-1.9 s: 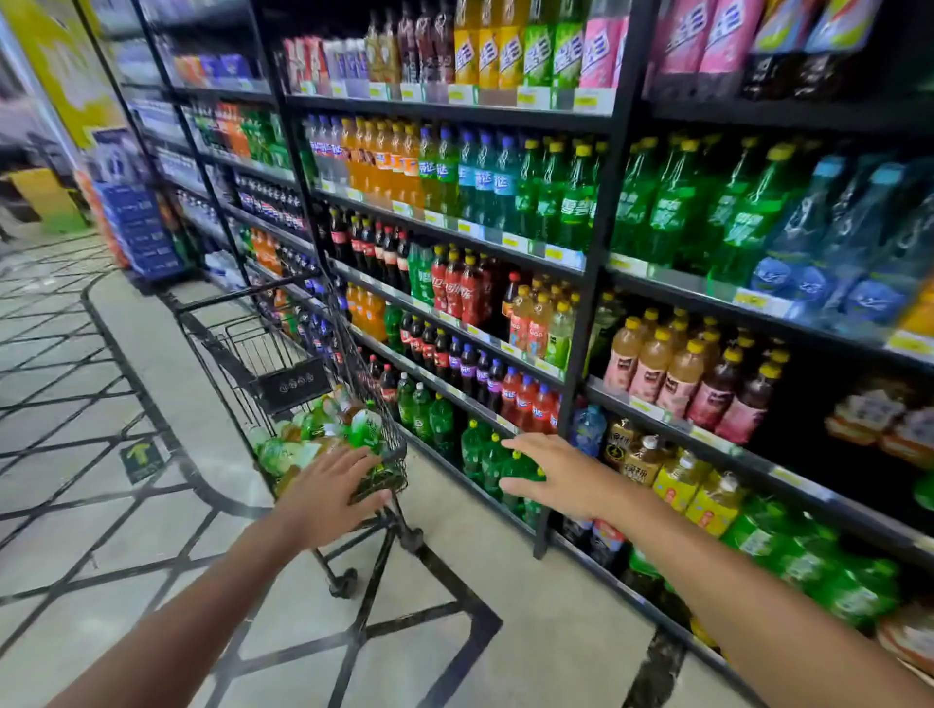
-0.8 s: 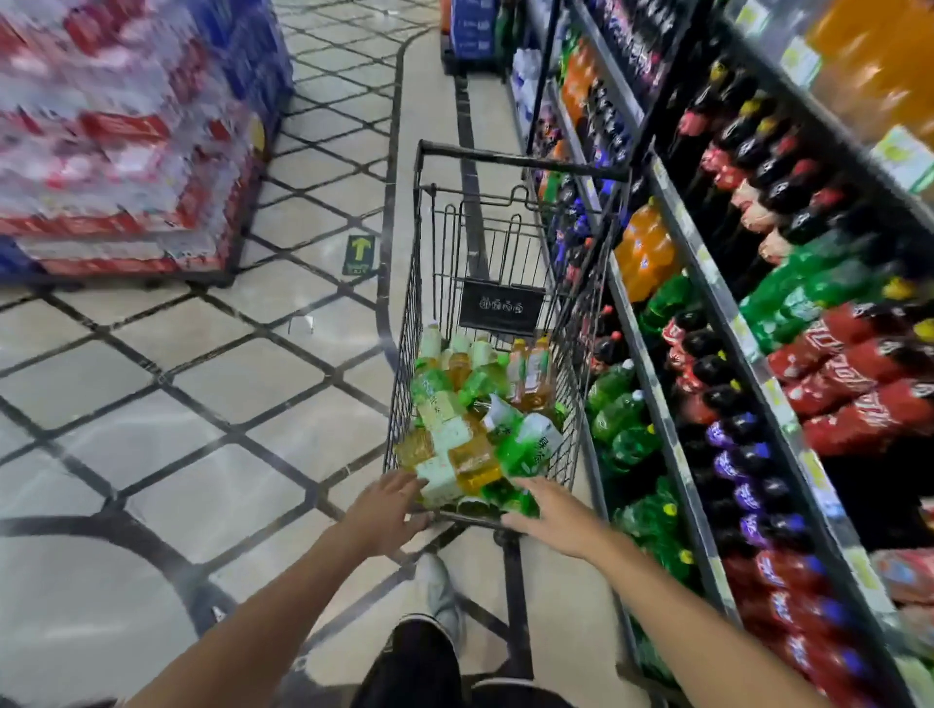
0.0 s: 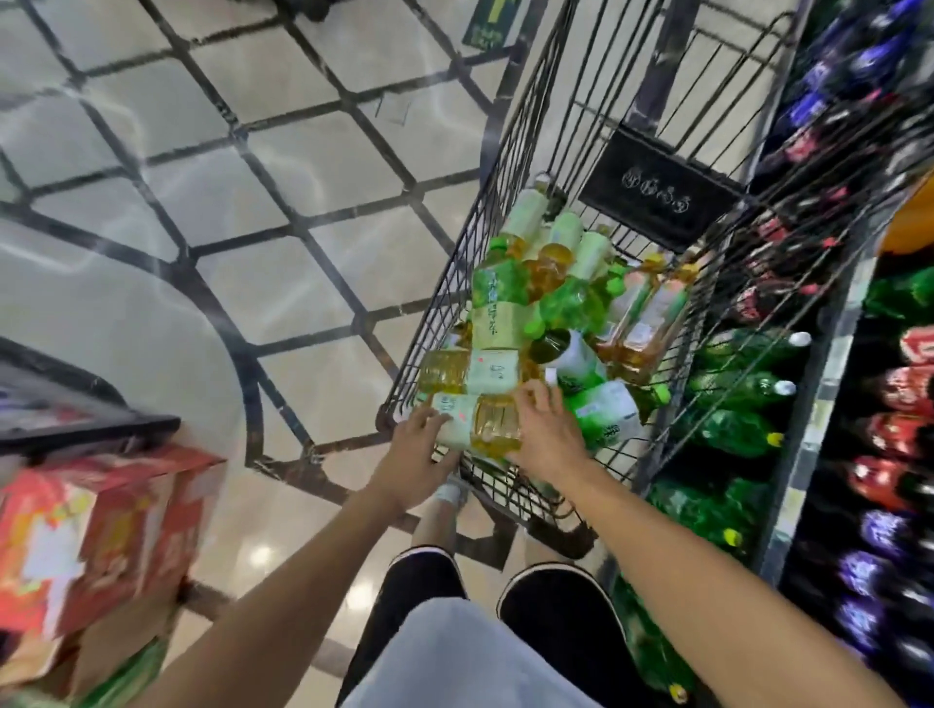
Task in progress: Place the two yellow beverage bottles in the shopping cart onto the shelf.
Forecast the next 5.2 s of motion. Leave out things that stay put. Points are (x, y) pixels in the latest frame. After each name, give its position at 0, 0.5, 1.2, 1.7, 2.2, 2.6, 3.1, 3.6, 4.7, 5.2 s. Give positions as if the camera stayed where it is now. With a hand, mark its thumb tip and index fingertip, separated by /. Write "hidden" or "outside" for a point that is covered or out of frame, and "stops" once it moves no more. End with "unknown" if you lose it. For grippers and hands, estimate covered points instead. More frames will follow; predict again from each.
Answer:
yellow tea bottle with white cap: (474, 422) (495, 425) (441, 377) (423, 386) (402, 383) (428, 451) outside hidden hidden hidden
yellow tea bottle with white cap: (476, 371) (476, 371) (476, 371) (493, 374) (489, 367) (603, 467) outside hidden hidden hidden
left hand: (460, 452)/(444, 424) (486, 420)/(481, 450) (465, 379)/(422, 357) (449, 399)/(409, 366) (424, 399)/(397, 358) (450, 481)/(422, 394) outside unknown
right hand: (506, 457)/(517, 388) (526, 465)/(545, 415) (503, 409)/(524, 406) (477, 376)/(528, 385) (460, 367)/(519, 374) (592, 475)/(641, 464) outside unknown

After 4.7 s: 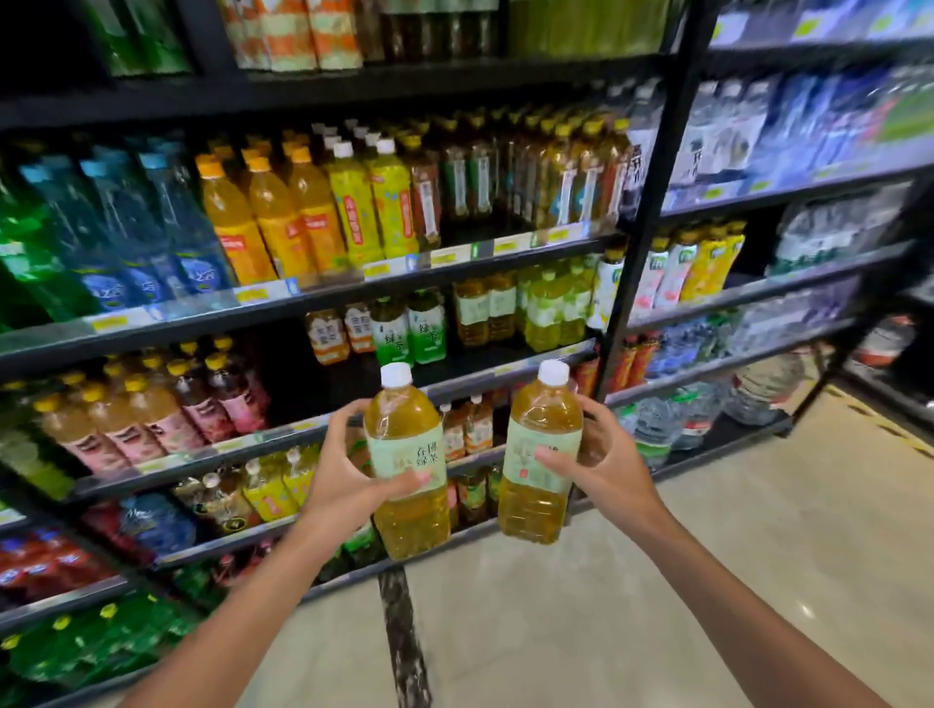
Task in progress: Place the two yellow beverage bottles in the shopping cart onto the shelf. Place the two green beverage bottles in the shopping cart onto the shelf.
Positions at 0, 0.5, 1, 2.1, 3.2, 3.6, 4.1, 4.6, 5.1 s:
yellow tea bottle with white cap: (406, 464) (454, 375) (466, 347) (471, 333) (480, 330) (486, 328) stops
yellow tea bottle with white cap: (541, 455) (531, 371) (527, 325) (511, 327) (514, 321) (515, 325) stops
left hand: (424, 483)/(382, 410) (467, 379)/(438, 341) (483, 349)/(450, 319) (492, 339)/(466, 313) (481, 336)/(461, 315) (488, 331)/(470, 311) (501, 331)/(479, 309) (476, 354)/(459, 340) (258, 469)/(224, 466)
right hand: (537, 456)/(564, 397) (524, 370)/(542, 338) (524, 336)/(536, 298) (508, 326)/(521, 303) (519, 321)/(532, 293) (516, 332)/(530, 296) (520, 334)/(532, 296) (519, 348)/(509, 333) (318, 408)/(298, 396)

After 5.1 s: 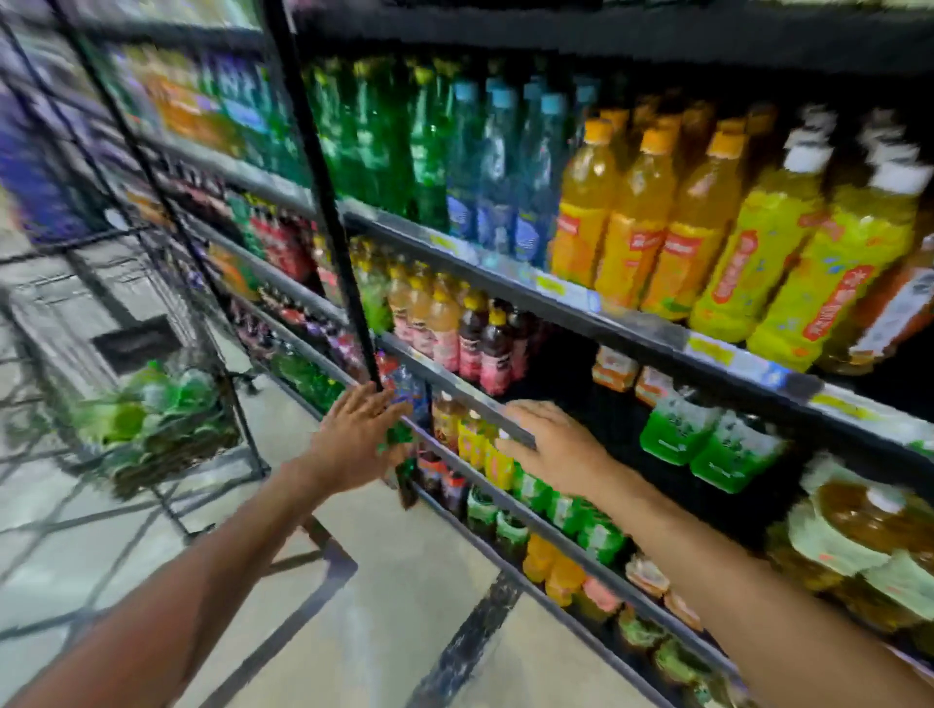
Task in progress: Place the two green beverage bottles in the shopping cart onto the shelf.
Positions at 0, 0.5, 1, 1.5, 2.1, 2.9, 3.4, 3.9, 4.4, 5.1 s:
green tea bottle with white and green label: hidden (184, 398) (184, 398) (184, 398) (184, 398) (138, 394) (96, 407) (93, 411) (62, 382) (33, 363)
green tea bottle with white and green label: hidden hidden (154, 393) (154, 393) (154, 393) (154, 393) (150, 395) (170, 420) (149, 381) (115, 362)
left hand: (410, 451)/(407, 417) (127, 441)/(130, 411) (111, 384)/(100, 387) (86, 381)/(84, 394) (71, 392)/(84, 408) (124, 386)/(119, 396) (99, 394)/(85, 412) (97, 404)/(83, 414) (66, 368)/(54, 385) (12, 348)/(27, 356)
right hand: (504, 442)/(503, 410) (269, 384)/(282, 362) (182, 348)/(191, 339) (139, 363)/(156, 358) (145, 393)/(181, 394) (122, 403)/(155, 382) (122, 385)/(140, 372) (155, 410)/(159, 393) (120, 370)/(139, 356) (77, 335)/(93, 333)

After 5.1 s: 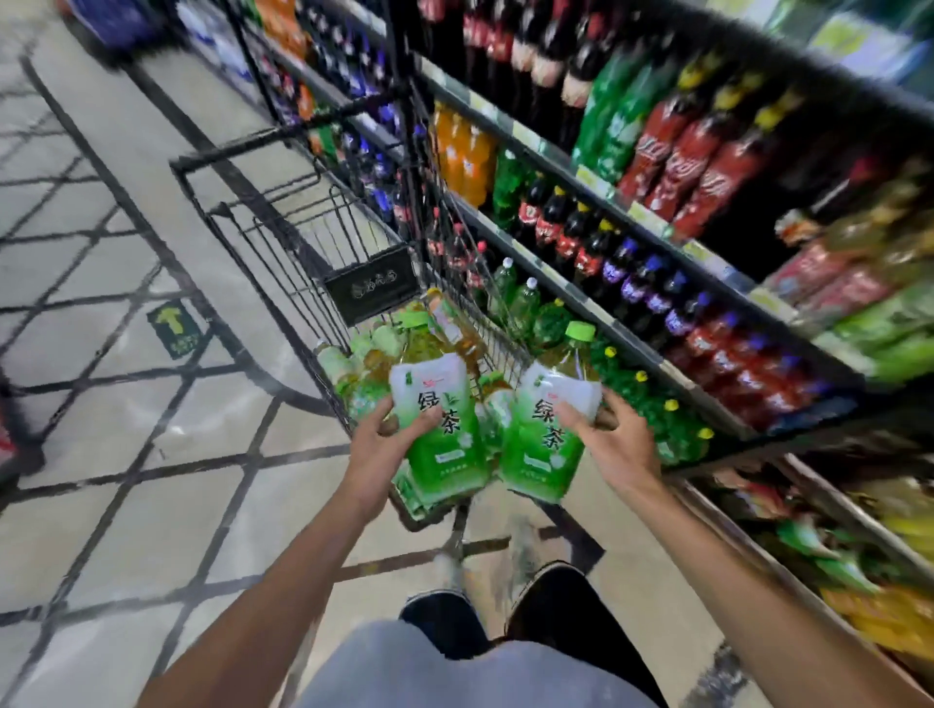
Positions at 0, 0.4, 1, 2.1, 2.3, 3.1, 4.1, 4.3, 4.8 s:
green tea bottle with white and green label: (436, 416) (685, 512) outside outside outside outside outside outside outside
green tea bottle with white and green label: (552, 420) (833, 569) outside outside outside outside outside outside outside
left hand: (439, 413)/(411, 394) (699, 531)/(657, 474) outside outside outside outside outside outside outside
right hand: (555, 407)/(569, 397) (880, 583)/(882, 548) outside outside outside outside outside outside outside

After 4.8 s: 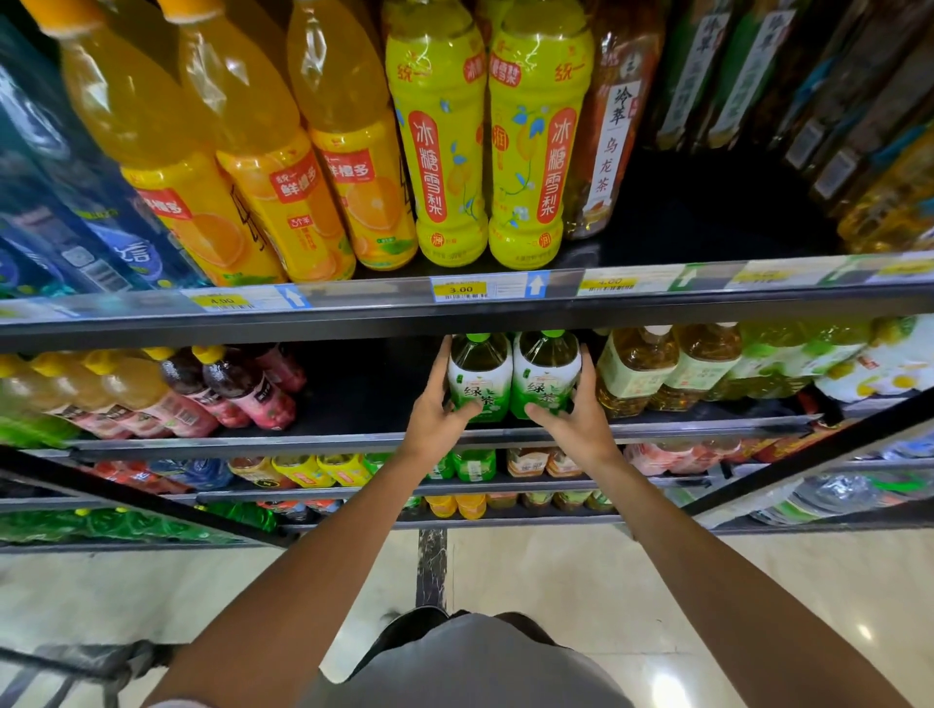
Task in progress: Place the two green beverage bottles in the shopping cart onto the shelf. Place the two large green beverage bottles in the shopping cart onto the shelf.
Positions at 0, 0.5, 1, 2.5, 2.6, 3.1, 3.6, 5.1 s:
left hand: (475, 410)/(447, 342) (480, 429)/(453, 352) (256, 574)/(257, 515) outside outside outside outside outside
right hand: (527, 412)/(578, 344) (527, 416)/(578, 343) (349, 526)/(337, 482) outside outside outside outside outside

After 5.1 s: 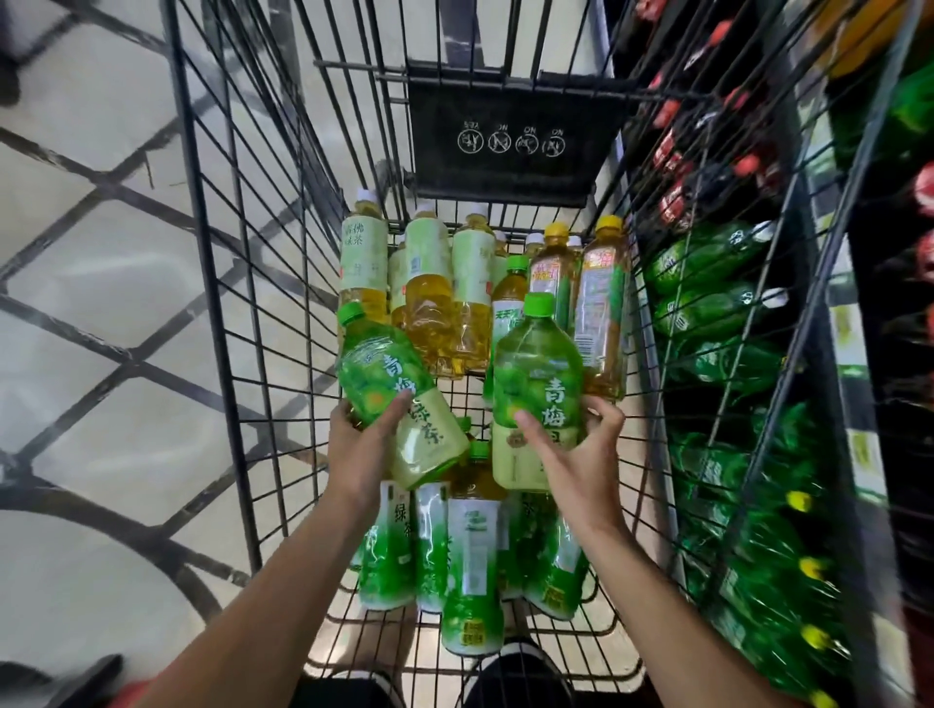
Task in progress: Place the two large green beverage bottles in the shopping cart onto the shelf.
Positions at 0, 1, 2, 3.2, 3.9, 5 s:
large green plum tea bottle: (397, 397) (386, 594) hidden hidden hidden hidden
large green plum tea bottle: (536, 397) outside hidden hidden hidden hidden
left hand: (413, 396)/(372, 393) outside/(316, 578) unknown

